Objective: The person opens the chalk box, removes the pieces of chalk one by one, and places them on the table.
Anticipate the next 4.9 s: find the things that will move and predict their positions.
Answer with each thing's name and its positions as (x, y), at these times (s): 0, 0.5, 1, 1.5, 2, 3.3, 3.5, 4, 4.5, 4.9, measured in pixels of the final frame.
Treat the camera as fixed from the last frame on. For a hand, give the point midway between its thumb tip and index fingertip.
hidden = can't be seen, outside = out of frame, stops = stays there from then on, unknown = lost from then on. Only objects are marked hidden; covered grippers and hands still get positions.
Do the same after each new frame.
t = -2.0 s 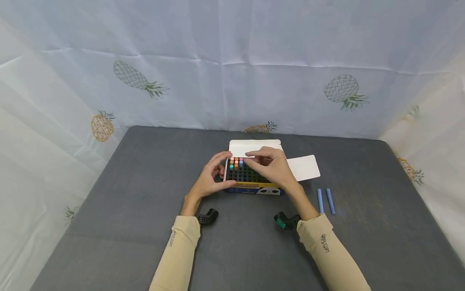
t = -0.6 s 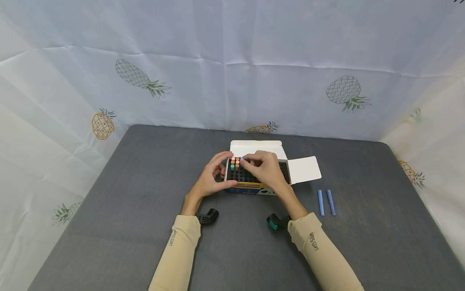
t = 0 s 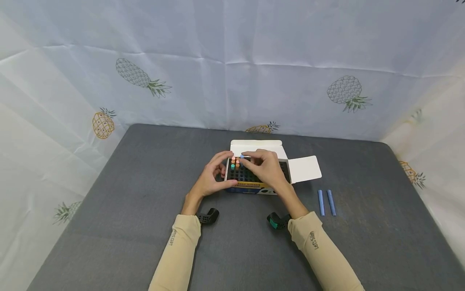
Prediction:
blue chalk stick: (242, 160) (244, 159) (257, 159) (286, 168) (321, 185) (342, 203) stops
right hand: (240, 159) (244, 153) (259, 155) (291, 166) (332, 184) (347, 195) (344, 193) (340, 195) (341, 195) (343, 187)

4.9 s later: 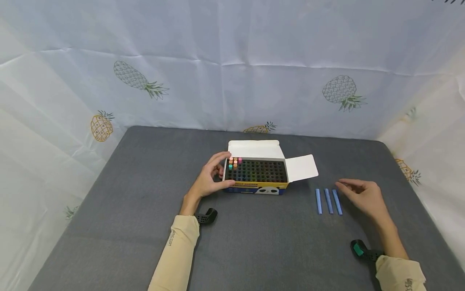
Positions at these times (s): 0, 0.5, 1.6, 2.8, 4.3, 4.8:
right hand: (340, 186) (335, 163) (246, 158) (239, 161) (238, 153) (243, 149)

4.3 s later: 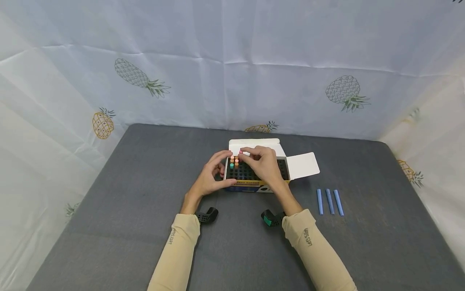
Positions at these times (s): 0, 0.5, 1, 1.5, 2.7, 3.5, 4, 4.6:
dark pink chalk stick: (240, 156) (245, 153) (263, 161) (293, 167) (355, 203) (351, 203) (346, 207) (347, 206)
right hand: (239, 153) (245, 149) (267, 157) (301, 167) (367, 198) (357, 196) (345, 195) (347, 194)

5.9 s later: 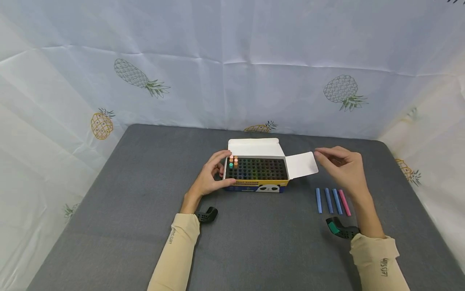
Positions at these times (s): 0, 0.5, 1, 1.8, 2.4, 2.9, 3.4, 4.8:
orange-brown chalk stick: (235, 165) (235, 165) (235, 165) (236, 164) (236, 163) (233, 160) (234, 158) (288, 169)
right hand: (320, 154) (276, 156) (243, 162) (235, 166) (235, 165) (232, 159) (233, 158) (295, 163)

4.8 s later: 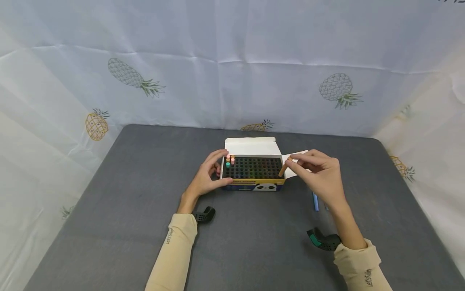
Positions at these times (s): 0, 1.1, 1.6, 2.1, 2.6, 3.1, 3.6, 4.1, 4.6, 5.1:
orange-brown chalk stick: (284, 167) (354, 200) (356, 205) (352, 203) (351, 202) stops
right hand: (291, 162) (365, 193) (364, 197) (353, 193) (347, 191) (347, 190) (351, 188) (350, 169) (318, 152) (267, 150)

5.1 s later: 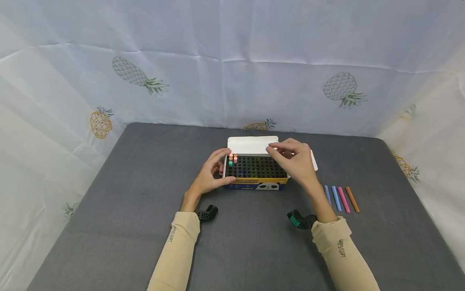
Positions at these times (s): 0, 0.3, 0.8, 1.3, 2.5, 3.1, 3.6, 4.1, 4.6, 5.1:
light pink chalk stick: (235, 159) (235, 159) (235, 160) (235, 159) (235, 156) (249, 155) (280, 160) (316, 169) (344, 181) (364, 197)
right hand: (270, 149) (249, 155) (235, 161) (234, 160) (235, 152) (252, 149) (288, 153) (326, 164) (357, 178) (372, 191)

